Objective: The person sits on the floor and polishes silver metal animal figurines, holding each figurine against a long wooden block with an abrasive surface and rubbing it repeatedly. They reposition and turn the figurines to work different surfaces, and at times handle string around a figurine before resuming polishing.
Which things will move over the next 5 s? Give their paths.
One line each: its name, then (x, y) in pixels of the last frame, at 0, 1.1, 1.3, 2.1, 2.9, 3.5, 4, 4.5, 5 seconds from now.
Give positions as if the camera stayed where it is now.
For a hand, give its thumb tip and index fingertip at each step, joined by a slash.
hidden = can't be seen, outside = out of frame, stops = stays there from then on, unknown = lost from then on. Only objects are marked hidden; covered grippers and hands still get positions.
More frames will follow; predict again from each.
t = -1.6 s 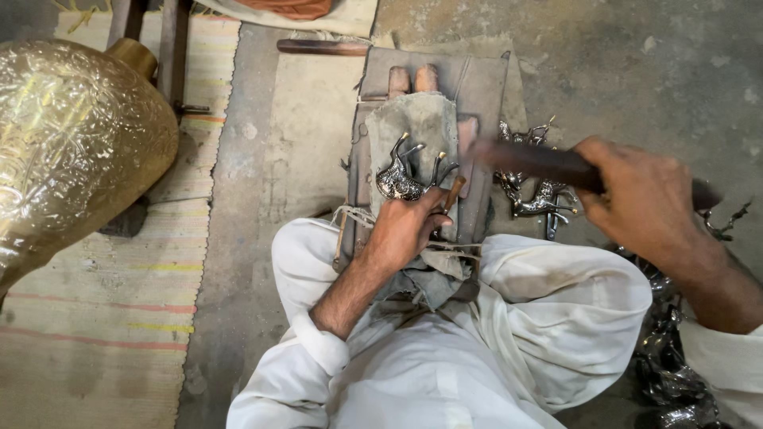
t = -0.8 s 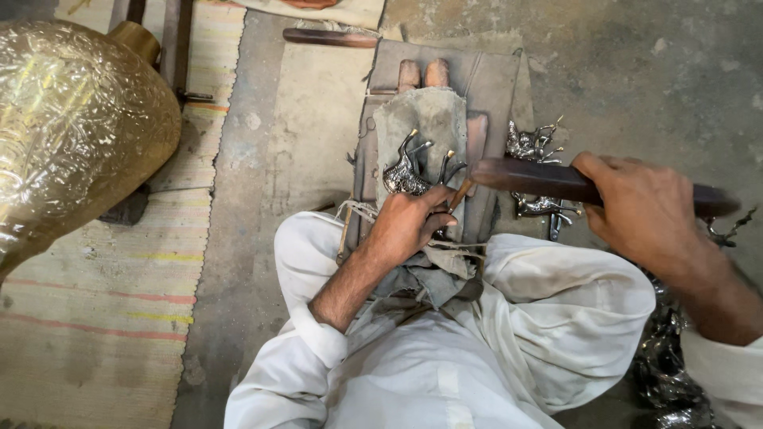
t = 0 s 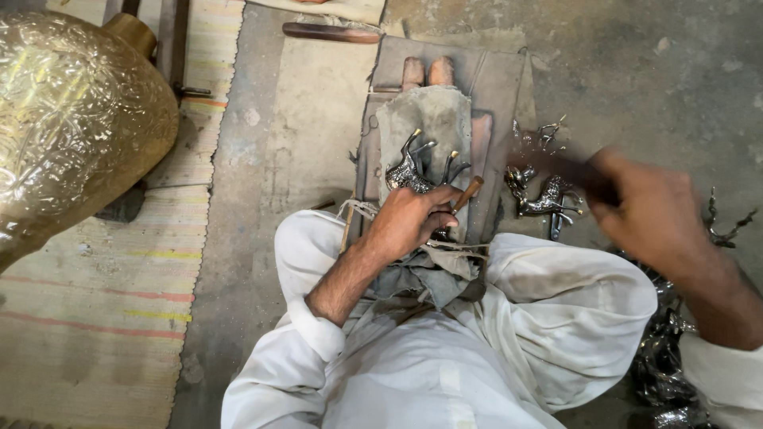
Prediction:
dark wooden mallet stick: (602, 182) (595, 196) (584, 198) (607, 195) (617, 191) (609, 214) (574, 212) (571, 183) (596, 175)
small engraving chisel: (465, 198) (452, 197) (456, 198) (465, 200) (465, 201) (453, 197) (428, 180) (433, 189) (428, 191)
left hand: (456, 222)/(458, 198) (450, 217)/(450, 194) (459, 217)/(452, 192) (457, 219)/(457, 196) (456, 220)/(459, 196) (450, 218)/(456, 190) (436, 198)/(427, 176) (436, 207)/(433, 187) (435, 204)/(433, 189)
right hand: (588, 199)/(591, 170) (580, 212)/(576, 184) (577, 214)/(577, 188) (592, 211)/(599, 183) (587, 205)/(614, 190) (600, 223)/(594, 194) (548, 231)/(569, 205) (560, 188)/(563, 162) (575, 182)/(553, 158)

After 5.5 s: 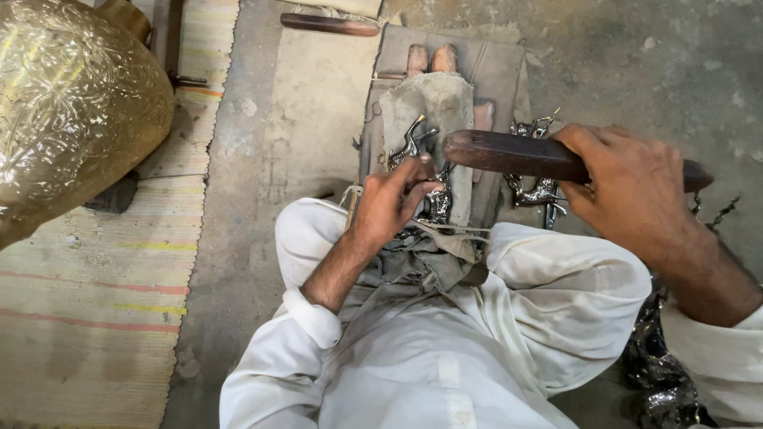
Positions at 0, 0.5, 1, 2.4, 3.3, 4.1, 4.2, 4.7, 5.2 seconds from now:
dark wooden mallet stick: (578, 162) (590, 161) (581, 149) (606, 157) (592, 148) (545, 180) (542, 177) (603, 163) (608, 165)
small engraving chisel: (424, 168) (430, 175) (442, 177) (455, 176) (451, 173) (413, 176) (416, 178) hidden hidden
left hand: (433, 186)/(428, 161) (433, 186)/(429, 175) (438, 195)/(436, 179) (452, 199)/(446, 180) (449, 199)/(443, 180) (439, 187)/(422, 174) (442, 188)/(422, 181) (433, 204)/(440, 190) (436, 205)/(439, 186)
right hand: (563, 185)/(559, 144) (571, 177)/(560, 149) (574, 164)/(570, 132) (582, 175)/(580, 145) (578, 162)/(580, 133) (524, 201)/(535, 175) (526, 199)/(539, 177) (564, 159)/(544, 149) (583, 168)/(556, 153)

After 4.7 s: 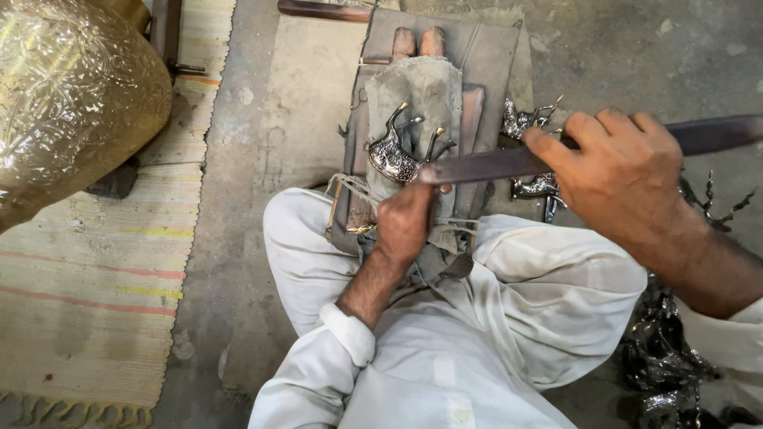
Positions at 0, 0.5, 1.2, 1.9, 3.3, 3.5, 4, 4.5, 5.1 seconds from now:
dark wooden mallet stick: (596, 151) (601, 153) (514, 135) (473, 128) (577, 135) (587, 129) (582, 121) (573, 112) (589, 131)
small engraving chisel: hidden hidden (395, 177) (400, 130) (432, 167) (430, 166) (436, 169) (434, 170) (442, 171)
silver deer figurine: (397, 161) (397, 161) (397, 161) (423, 164) (413, 149) stops
left hand: (426, 195)/(433, 180) (429, 196)/(432, 176) (414, 178)/(400, 169) (422, 155)/(410, 133) (436, 185)/(429, 167) (434, 181)/(424, 160) (437, 184)/(428, 166) (439, 185)/(430, 160) (436, 191)/(438, 169)
right hand: (556, 147)/(534, 136) (575, 156)/(546, 140) (491, 162)/(504, 126) (449, 158)/(452, 149) (554, 150)/(542, 111) (563, 147)/(548, 108) (564, 143)/(560, 107) (561, 135)/(557, 93) (572, 150)/(561, 113)

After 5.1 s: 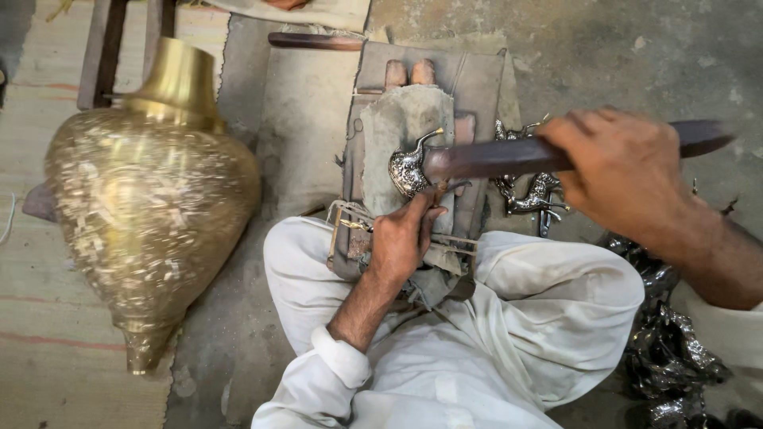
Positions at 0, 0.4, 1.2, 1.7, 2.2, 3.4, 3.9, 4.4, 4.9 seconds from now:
dark wooden mallet stick: (578, 151) (591, 162) (550, 192) (587, 178) (587, 179) (573, 193) (553, 209) (504, 219) (546, 205)
small engraving chisel: (438, 193) (435, 198) (432, 193) (435, 197) (438, 197) (445, 210) (412, 201) (416, 187) (433, 201)
left hand: (433, 212)/(434, 191) (444, 211)/(435, 197) (438, 208)/(427, 190) (440, 209)/(432, 193) (434, 213)/(435, 193) (436, 221)/(438, 208) (427, 210)/(414, 198) (429, 214)/(417, 189) (433, 216)/(433, 195)
right hand: (563, 170)/(550, 135) (571, 184)/(548, 148) (533, 212)/(531, 172) (562, 200)/(544, 154) (567, 194)/(556, 155) (564, 204)/(561, 176) (549, 228)/(550, 192) (486, 248)/(490, 230) (537, 214)/(549, 192)

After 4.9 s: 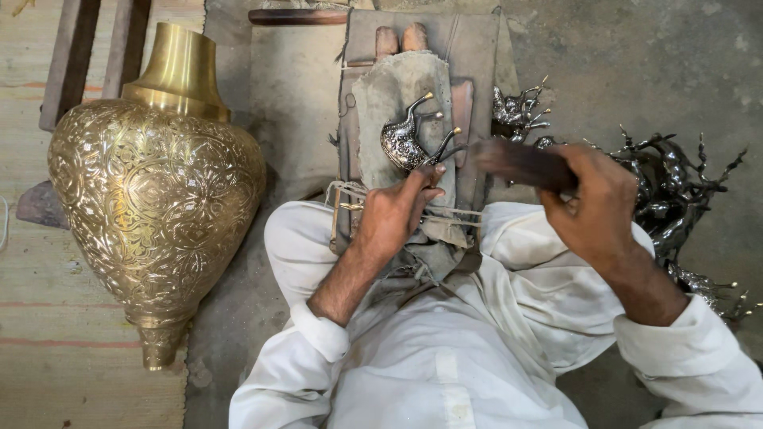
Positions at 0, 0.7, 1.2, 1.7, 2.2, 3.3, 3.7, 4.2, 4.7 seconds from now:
dark wooden mallet stick: (551, 170) (590, 175) (578, 184) (565, 171) (579, 174) (546, 150) (595, 137) (565, 124) (578, 136)
small engraving chisel: (434, 175) (438, 195) (455, 196) (426, 173) (438, 194) (419, 165) (421, 168) (423, 158) (403, 156)
left hand: (435, 192)/(433, 170) (418, 205)/(435, 190) (425, 204)/(442, 188) (428, 187)/(425, 167) (433, 202)/(434, 188) (426, 173)/(416, 160) (428, 176)/(421, 166) (430, 174)/(419, 158) (420, 172)/(404, 146)
right hand: (542, 181)/(553, 157) (579, 186)/(562, 157) (579, 188)/(571, 157) (563, 187)/(564, 155) (575, 187)/(563, 156) (541, 160)/(544, 127) (567, 140)/(549, 121) (555, 146)/(553, 105) (559, 154)/(545, 118)

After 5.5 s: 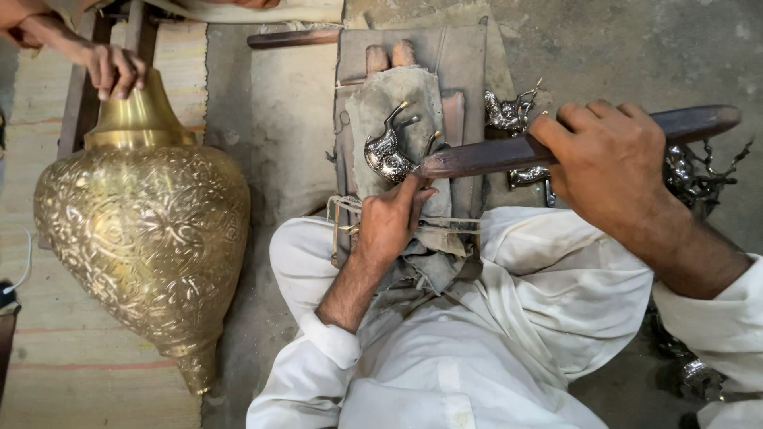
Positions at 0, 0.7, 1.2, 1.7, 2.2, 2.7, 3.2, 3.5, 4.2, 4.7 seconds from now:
dark wooden mallet stick: (581, 143) (581, 158) (576, 169) hidden hidden hidden hidden hidden hidden hidden
small engraving chisel: (422, 181) (432, 189) (371, 184) hidden hidden hidden hidden hidden hidden hidden
silver deer figurine: (389, 161) (389, 161) (389, 161) (389, 161) (389, 161) (389, 161) (390, 166) (402, 167) (438, 171) (424, 171)
loop of string: (429, 223) (429, 223) (429, 223) (403, 218) (379, 210) (388, 216) (381, 212) (339, 239) (424, 244) (424, 244)
left hand: (431, 191)/(421, 182) (430, 203)/(431, 185) (387, 187)/(375, 176) (366, 184)/(368, 168) (326, 151)/(325, 150) (370, 208)/(371, 195) (373, 213)/(372, 198) (420, 297)/(417, 287) (394, 233)/(369, 199) (405, 252)/(377, 228)
right hand: (556, 156)/(542, 131) (567, 162)/(555, 147) (554, 195)/(568, 163) (463, 243)/(473, 222) (430, 233)/(440, 210) (470, 222)/(472, 217) (398, 187)/(390, 133) (405, 189)/(421, 130) (450, 181)/(477, 130) (434, 183)/(455, 128)

